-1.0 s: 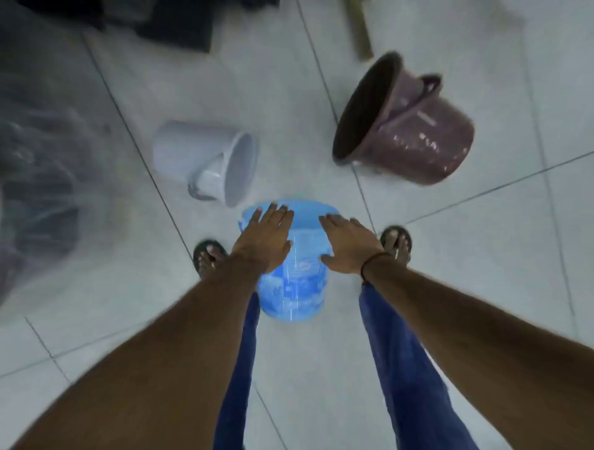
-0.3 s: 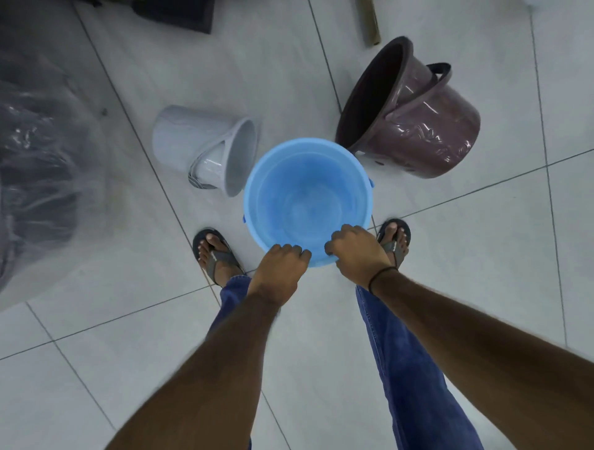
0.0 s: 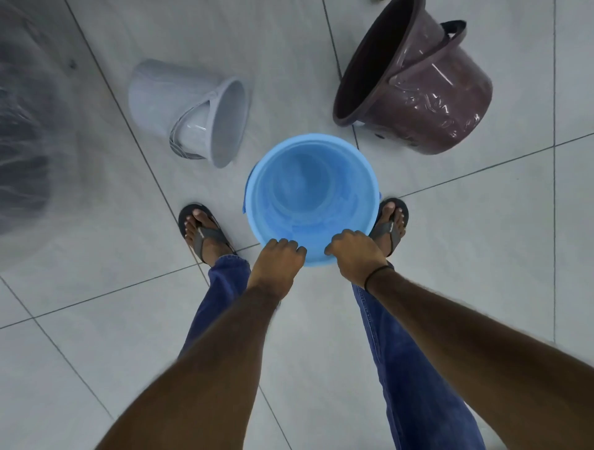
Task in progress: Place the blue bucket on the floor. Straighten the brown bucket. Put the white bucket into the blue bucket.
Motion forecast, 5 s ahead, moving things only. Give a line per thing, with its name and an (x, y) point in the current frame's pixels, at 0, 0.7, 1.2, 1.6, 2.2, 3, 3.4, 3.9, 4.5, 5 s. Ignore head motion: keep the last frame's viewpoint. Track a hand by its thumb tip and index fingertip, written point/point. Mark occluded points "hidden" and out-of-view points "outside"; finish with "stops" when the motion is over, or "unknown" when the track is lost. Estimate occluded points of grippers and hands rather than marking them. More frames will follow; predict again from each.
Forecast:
blue plastic bucket: (312, 198) (314, 197) (314, 197) (314, 197) (314, 197) (314, 197) (314, 197) (314, 197) (314, 197) (322, 225)
brown plastic bucket: (412, 79) (417, 72) (425, 64) (437, 71) (452, 79) (445, 81) stops
small white bucket: (189, 113) (189, 113) (189, 113) (189, 113) (189, 113) (180, 100) (160, 78) (319, 194) (318, 217) (318, 214)
left hand: (280, 265)/(293, 257) (374, 99)/(366, 84) (413, 85)/(414, 82) (409, 135)/(419, 133) (342, 107)/(367, 96) (169, 108)/(180, 115) (88, 167)/(123, 152) (345, 391)/(351, 360) (325, 290)/(327, 276) (266, 239)/(259, 236)
right hand: (345, 252)/(328, 249) (402, 73)/(400, 44) (463, 39)/(459, 40) (480, 130)/(460, 127) (403, 141)/(401, 142) (186, 147)/(186, 151) (210, 157)/(192, 160) (440, 306)/(414, 293) (367, 267)/(360, 266) (378, 194)/(390, 195)

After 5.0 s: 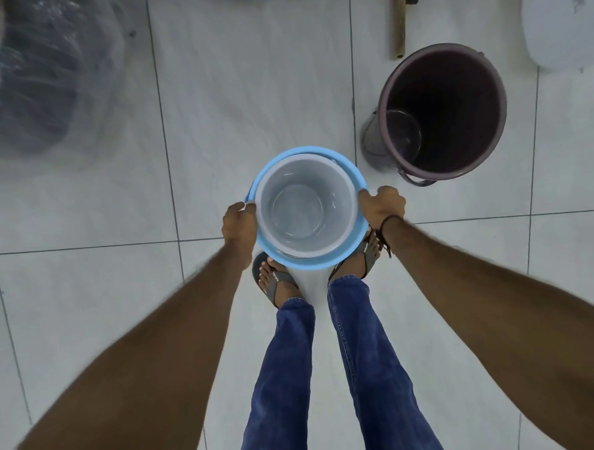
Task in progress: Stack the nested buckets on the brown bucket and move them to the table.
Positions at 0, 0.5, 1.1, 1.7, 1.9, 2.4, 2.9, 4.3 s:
blue plastic bucket: (307, 208) (303, 199) outside (497, 86) (463, 106) (453, 106) outside hidden
brown plastic bucket: (436, 114) (436, 114) (436, 114) (436, 114) (436, 114) (432, 123) (444, 52) hidden
small white bucket: (306, 206) (296, 196) outside (477, 89) (448, 109) (439, 110) outside hidden
left hand: (252, 205)/(246, 205) (239, 193)/(237, 184) outside (430, 76)/(413, 65) (405, 101)/(389, 92) (395, 92)/(389, 103) outside unknown
right hand: (364, 191)/(376, 198) (366, 190)/(369, 188) outside (579, 98)/(577, 90) (530, 114)/(530, 109) (516, 103)/(510, 118) outside unknown

